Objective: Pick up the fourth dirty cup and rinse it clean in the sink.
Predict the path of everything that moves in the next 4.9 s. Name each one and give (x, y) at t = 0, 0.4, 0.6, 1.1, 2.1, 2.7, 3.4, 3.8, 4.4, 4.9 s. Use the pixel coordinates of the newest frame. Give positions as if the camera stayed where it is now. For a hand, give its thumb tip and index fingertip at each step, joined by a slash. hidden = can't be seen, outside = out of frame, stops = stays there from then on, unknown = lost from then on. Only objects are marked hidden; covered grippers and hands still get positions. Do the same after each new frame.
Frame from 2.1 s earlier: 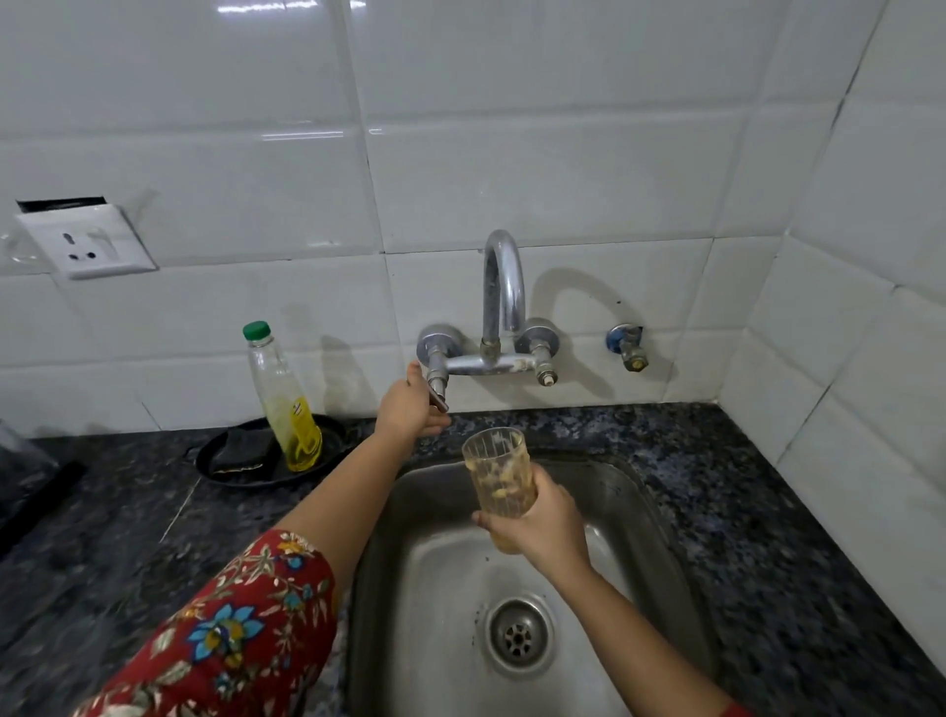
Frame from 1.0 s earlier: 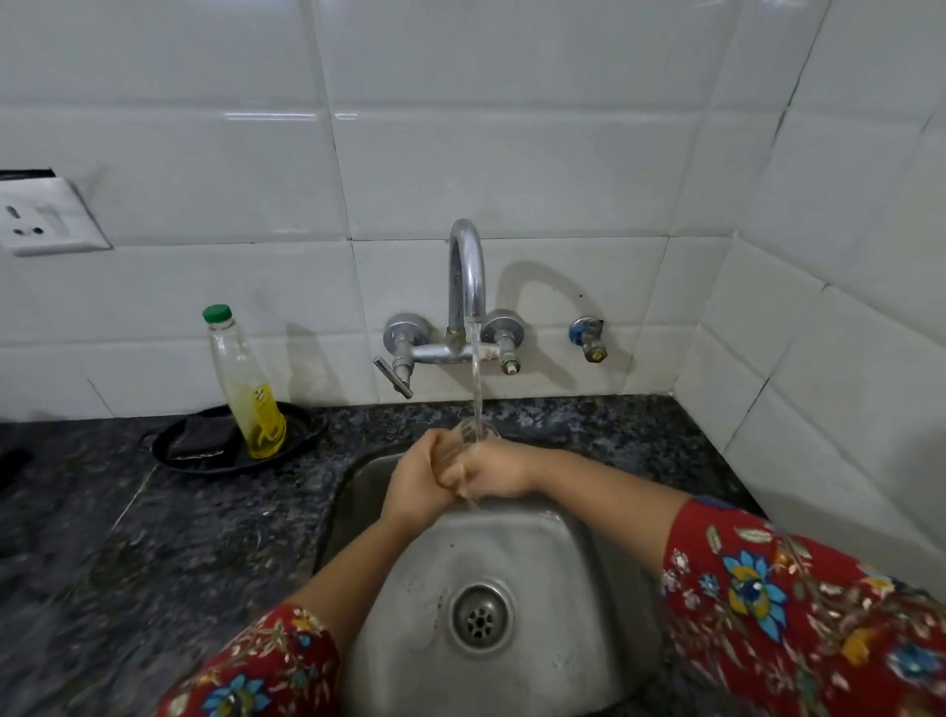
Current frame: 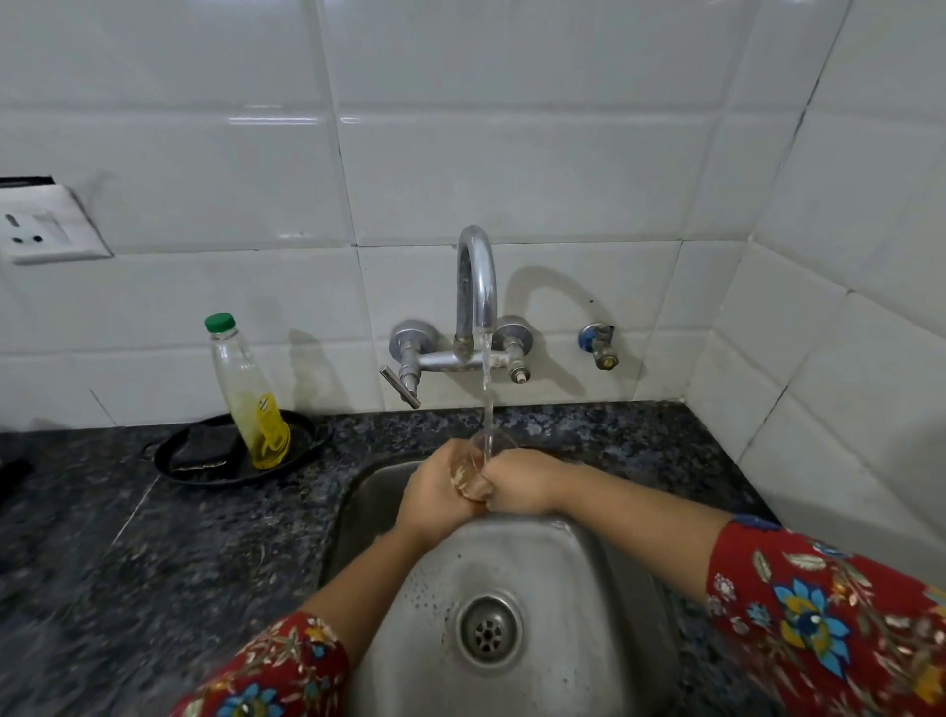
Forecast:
clear ribbed drinking glass: (476, 469) (477, 470) (473, 468) (472, 486) (466, 499) (472, 481) (472, 499) (471, 490) (463, 492) (462, 514)
left hand: (500, 491)/(486, 457) (501, 476)/(487, 455) (494, 491)/(493, 446) (500, 493)/(493, 462) (484, 537)/(495, 489) (504, 479)/(488, 451) (503, 511)/(508, 479) (494, 501)/(498, 472) (500, 494)/(501, 465) (496, 512)/(504, 487)
right hand: (494, 497)/(498, 500) (495, 499)/(491, 511) (502, 475)/(492, 478) (490, 501)/(470, 510) (483, 512)/(499, 506) (457, 449)/(470, 466) (486, 442)/(485, 467) (486, 443)/(472, 456) (475, 441)/(469, 461) (472, 436)/(474, 482)

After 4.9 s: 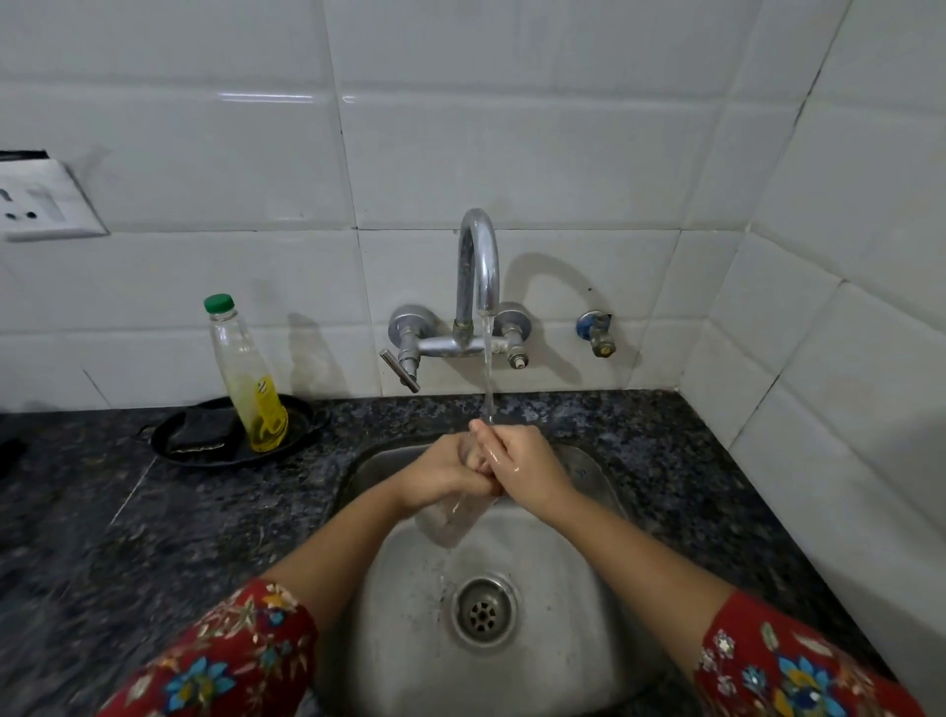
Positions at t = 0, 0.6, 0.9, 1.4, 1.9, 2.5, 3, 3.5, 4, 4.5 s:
clear ribbed drinking glass: (461, 494) (424, 520) (400, 521) (468, 489) (473, 471) (461, 449) (448, 436) (486, 476) (500, 497) (477, 496)
left hand: (495, 491)/(503, 469) (439, 551)/(442, 499) (426, 556)/(428, 506) (504, 486)/(521, 465) (490, 424)/(503, 424) (443, 415)/(481, 427) (478, 397)/(476, 416) (486, 427)/(499, 435) (517, 441)/(515, 441) (423, 423)/(446, 430)
right hand: (472, 418)/(473, 462) (475, 492)/(464, 504) (474, 519)/(465, 527) (479, 418)/(485, 445) (470, 409)/(457, 398) (499, 480)/(470, 422) (475, 470)/(489, 453) (479, 520)/(473, 520) (468, 514)/(469, 500) (449, 524)/(460, 481)

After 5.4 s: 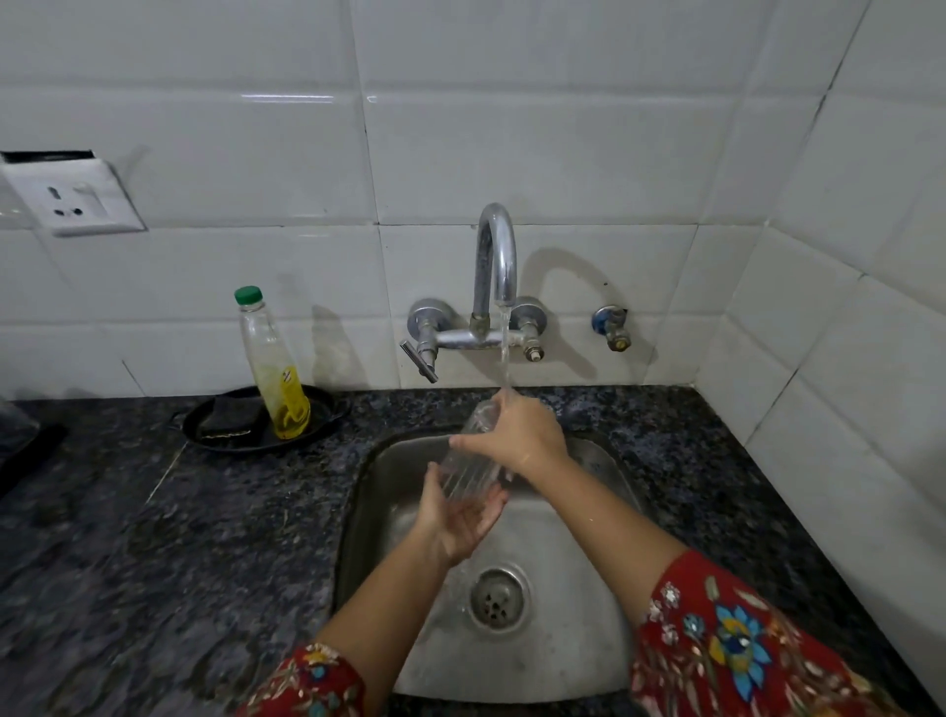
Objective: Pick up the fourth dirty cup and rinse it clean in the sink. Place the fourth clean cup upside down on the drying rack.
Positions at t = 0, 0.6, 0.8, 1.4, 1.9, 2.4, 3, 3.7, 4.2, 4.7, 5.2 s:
clear ribbed drinking glass: (477, 451) (518, 484) (511, 489) (509, 471) (522, 496) (574, 493) (586, 549) (89, 450) outside outside outside
left hand: (438, 459)/(491, 480) (526, 432)/(528, 440) (524, 428)/(523, 441) (439, 334)/(392, 330) (467, 402)/(447, 377) (494, 488)/(477, 457) (509, 551)/(504, 535) (37, 472)/(59, 455) outside outside outside
right hand: (447, 439)/(490, 409) (489, 518)/(490, 490) (476, 500)/(487, 474) (488, 509)/(508, 460) (502, 521)/(523, 485) (548, 508)/(597, 445) (536, 552)/(564, 482) (212, 421)/(202, 443) outside outside outside

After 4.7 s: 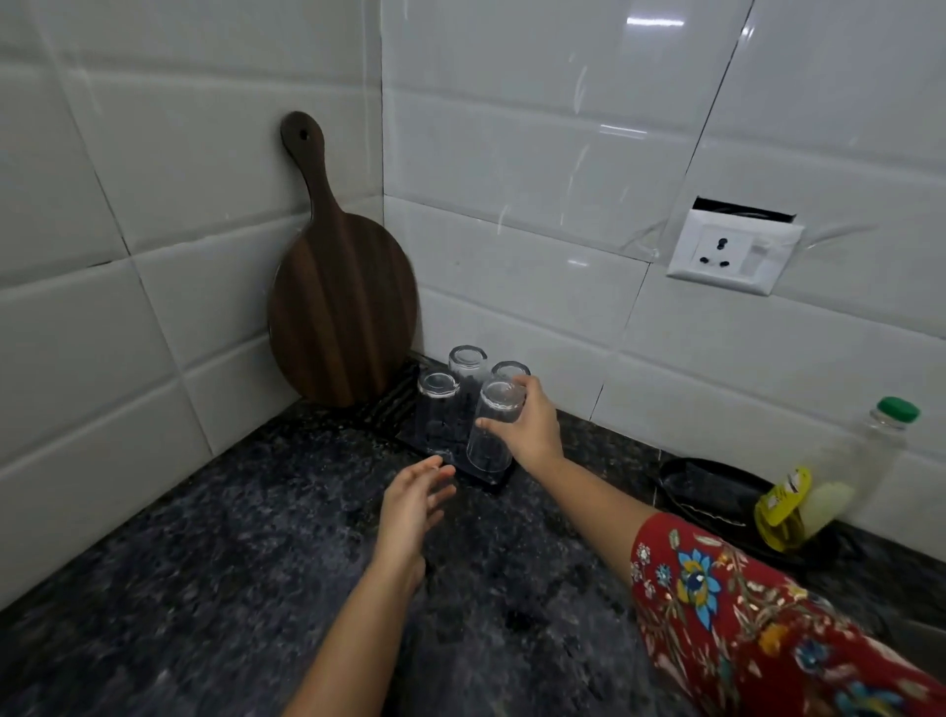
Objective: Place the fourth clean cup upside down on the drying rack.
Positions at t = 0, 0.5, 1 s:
clear ribbed drinking glass: (494, 426) (492, 421) (542, 444)
left hand: (434, 465)/(446, 458) (441, 451)/(447, 443) (650, 438)/(649, 425)
right hand: (474, 419)/(511, 381) (469, 422)/(502, 380) (758, 430)/(753, 426)

